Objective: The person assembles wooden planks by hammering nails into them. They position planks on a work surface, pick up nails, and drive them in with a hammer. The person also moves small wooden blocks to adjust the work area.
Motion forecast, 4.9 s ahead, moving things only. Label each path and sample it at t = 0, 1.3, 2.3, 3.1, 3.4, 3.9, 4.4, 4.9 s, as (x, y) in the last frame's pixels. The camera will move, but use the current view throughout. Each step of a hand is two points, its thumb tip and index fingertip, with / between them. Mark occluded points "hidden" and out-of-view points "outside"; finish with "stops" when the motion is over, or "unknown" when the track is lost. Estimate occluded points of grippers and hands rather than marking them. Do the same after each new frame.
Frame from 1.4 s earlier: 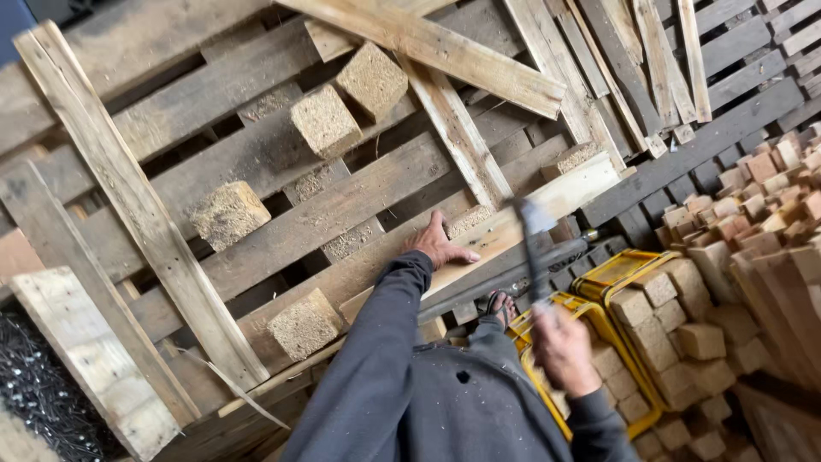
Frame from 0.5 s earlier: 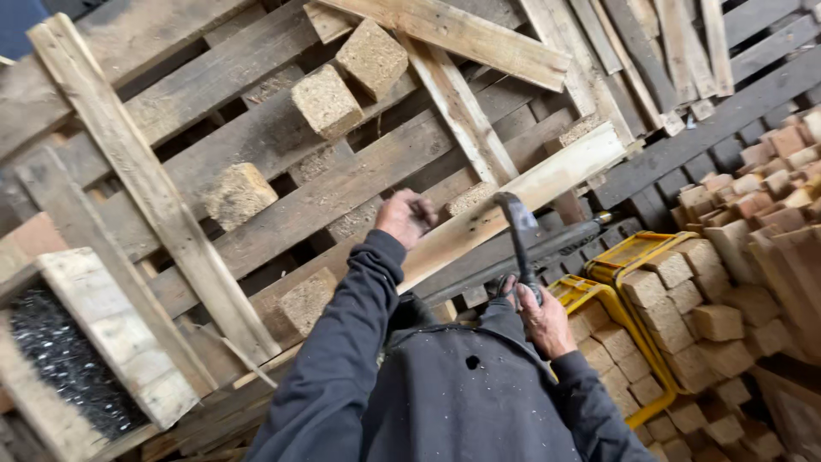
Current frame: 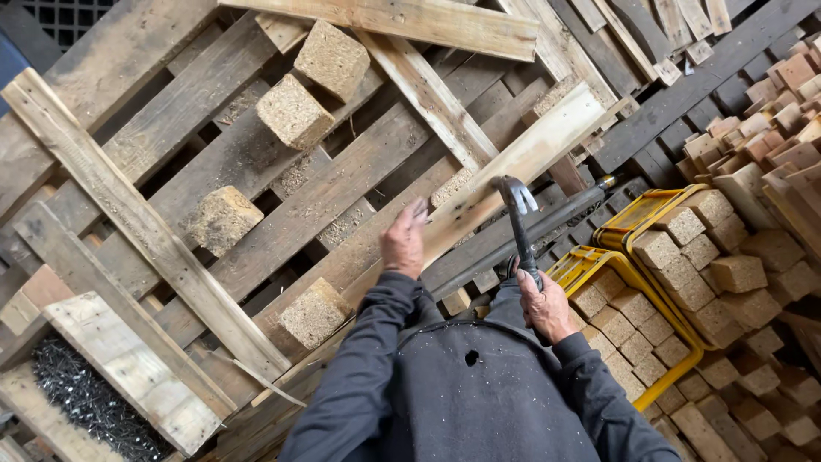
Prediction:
claw hammer with black taped handle: (523, 240) (670, 274) (750, 237) (510, 242) (483, 169) (436, 143) stops
long pale wooden plank: (477, 200) (477, 200) (477, 200) (477, 200) (477, 200) (477, 200) (480, 186) (469, 185)
chipboard block: (314, 313) (314, 313) (314, 313) (314, 313) (314, 313) (318, 302) (336, 293) (359, 264)
left hand: (423, 213)/(422, 199) (432, 190)/(432, 179) (427, 186)/(420, 190) (425, 178)/(418, 178) (386, 218)/(376, 206) (333, 334)/(286, 291) (348, 323)/(301, 281) (365, 306)/(319, 265)
right hand: (519, 275)/(519, 286) (604, 307)/(580, 289) (690, 317)/(638, 282) (519, 280)/(524, 295) (505, 209)/(511, 217) (432, 245)/(435, 239) (417, 255)/(424, 255) (408, 291)/(422, 258)

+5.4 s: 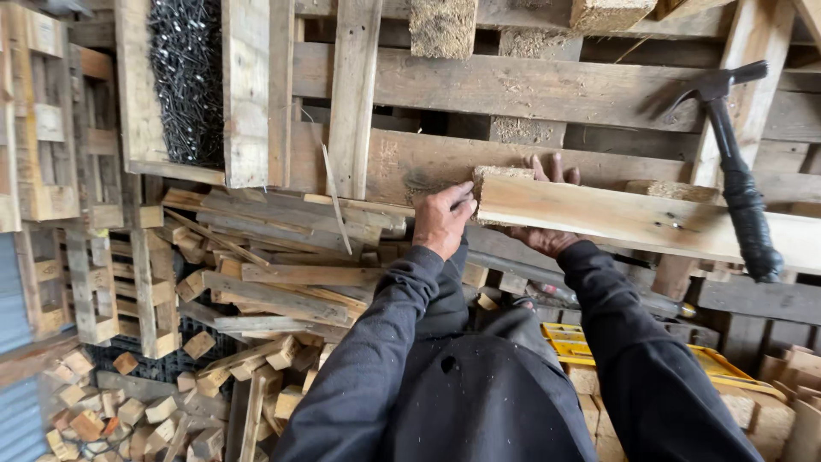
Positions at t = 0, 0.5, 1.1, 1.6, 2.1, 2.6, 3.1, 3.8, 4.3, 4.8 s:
long pale wooden plank: (665, 223) (671, 226) (665, 227) (664, 222) (665, 223) (663, 224) (659, 222) (662, 227) (657, 225) (635, 214)
left hand: (472, 203)/(469, 184) (474, 216)/(496, 164) (480, 229)/(467, 195) (478, 217)/(491, 192) (476, 219)/(493, 176) (488, 232)/(479, 196) (489, 222)/(478, 194) (473, 217)/(489, 202) (482, 222)/(492, 202) (471, 231)/(454, 190)
right hand: (500, 226)/(509, 169) (506, 223)/(516, 168) (502, 227)/(519, 168) (508, 221)/(517, 167) (508, 221)/(516, 173) (503, 222)/(517, 170) (508, 220)/(521, 167) (512, 226)/(531, 161) (503, 218)/(536, 151) (518, 275)/(539, 211)

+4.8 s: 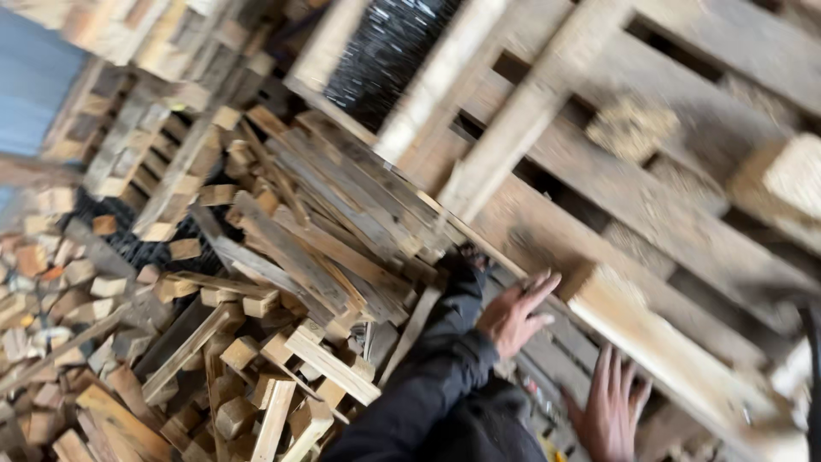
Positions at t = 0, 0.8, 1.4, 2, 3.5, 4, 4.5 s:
handful of dark nails: hidden hidden (368, 84) (360, 93) (538, 177) (612, 410) (610, 431)
left hand: (543, 319)/(552, 277) (334, 108)/(331, 101) (346, 52)/(355, 56) (335, 74)/(351, 77) (525, 142)/(543, 149) (620, 355)/(616, 375) (630, 414)/(633, 417)
right hand: (558, 380)/(611, 336) (383, 125)/(377, 97) (385, 93)/(389, 94) (391, 62)/(387, 59) (564, 216)/(566, 216) (626, 449)/(617, 443) (627, 429)/(615, 427)

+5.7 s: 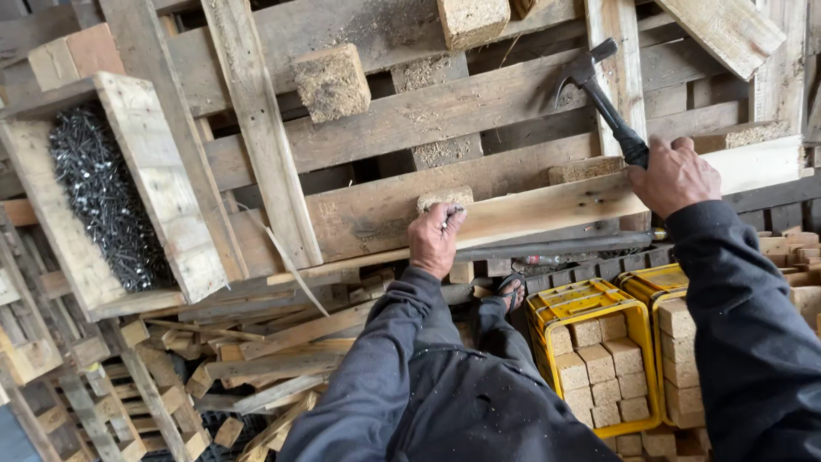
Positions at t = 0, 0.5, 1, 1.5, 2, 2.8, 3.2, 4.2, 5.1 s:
claw hammer with black taped handle: (622, 131) (575, 250) (550, 285) (557, 274) (522, 271) (519, 265) (591, 266) (538, 267) (550, 259)
left hand: (463, 210)/(456, 208) (469, 209)/(461, 205) (474, 214)/(471, 207) (466, 209)/(462, 206) (433, 183)/(436, 182) (406, 188)/(408, 200) (400, 179)/(399, 189) (390, 175)/(397, 179) (394, 167)/(397, 180)
right hand: (629, 171)/(656, 147) (563, 282)/(567, 290) (542, 329)/(539, 329) (544, 313)/(539, 322) (520, 298)/(519, 313) (515, 293)/(517, 306) (573, 321)/(559, 324) (541, 279)/(547, 280) (534, 288)/(539, 290)

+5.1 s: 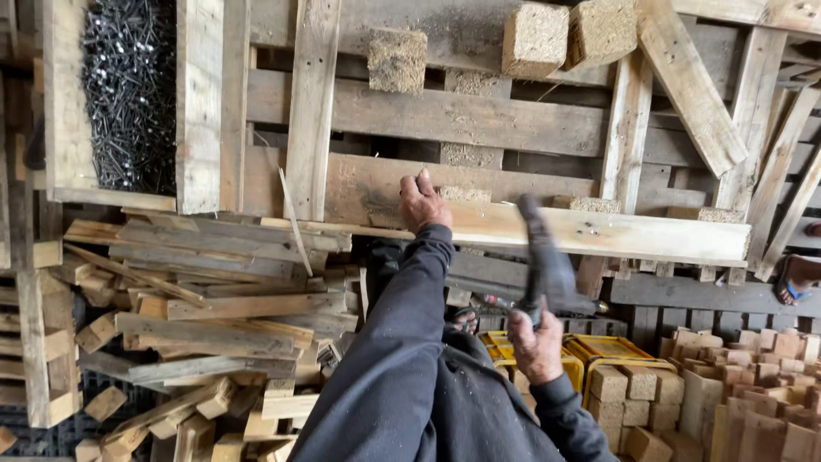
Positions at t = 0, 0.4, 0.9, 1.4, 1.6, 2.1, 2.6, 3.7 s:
claw hammer with black taped handle: (536, 282) (517, 288) (526, 289) (607, 341) (533, 302) (545, 305) (649, 377) (484, 158)
left hand: (422, 162)/(419, 176) (430, 180)/(434, 189) (462, 222)/(460, 215) (428, 186)/(430, 189) (416, 168)/(421, 179) (416, 164)/(419, 175) (410, 162)/(417, 178) (423, 196)/(430, 196)
right hand: (518, 303)/(518, 309) (505, 317)/(500, 322) (515, 326)/(513, 337) (550, 375)/(540, 362) (507, 337)/(507, 333) (528, 323)/(521, 326) (553, 335)/(560, 312) (473, 187)/(481, 204)

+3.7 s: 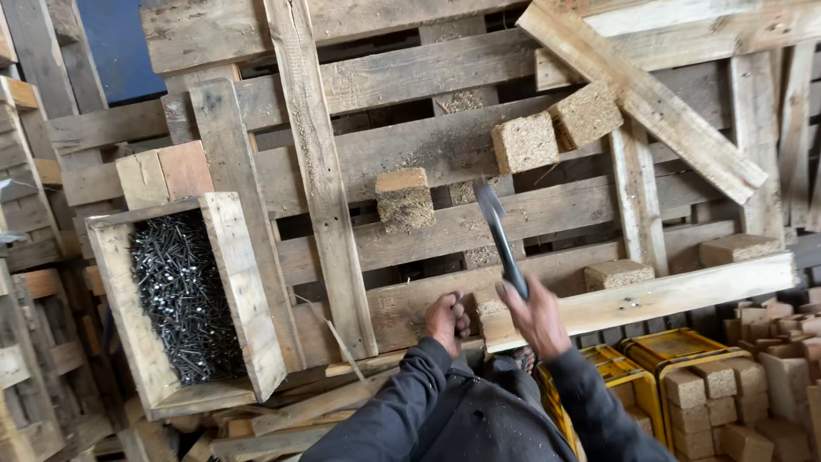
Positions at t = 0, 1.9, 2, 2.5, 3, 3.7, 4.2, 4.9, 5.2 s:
claw hammer with black taped handle: (504, 253) (454, 182) stops
light chipboard cube: (525, 144) (525, 144) (525, 144) (524, 145) (545, 223) (544, 296) (555, 301) (567, 305) (567, 305)
chipboard cube with printed stamp: (586, 115) (586, 115) (586, 115) (586, 115) (618, 229) (594, 294) (607, 296) (674, 316) (700, 302)
left hand: (455, 291)/(462, 289) (601, 406)/(588, 403) (597, 362)/(578, 358) (522, 180)/(489, 112) (540, 262)/(512, 203) (533, 328)/(520, 269) (552, 338)/(529, 270) (630, 271)/(618, 265) (646, 295)/(625, 290)
right hand: (503, 287)/(514, 293) (661, 457)/(647, 459) (662, 424)/(651, 428) (564, 177)/(609, 134) (588, 262)/(624, 224) (597, 328)/(616, 285) (596, 328)/(610, 274) (687, 334)/(660, 302) (681, 336)/(722, 287)

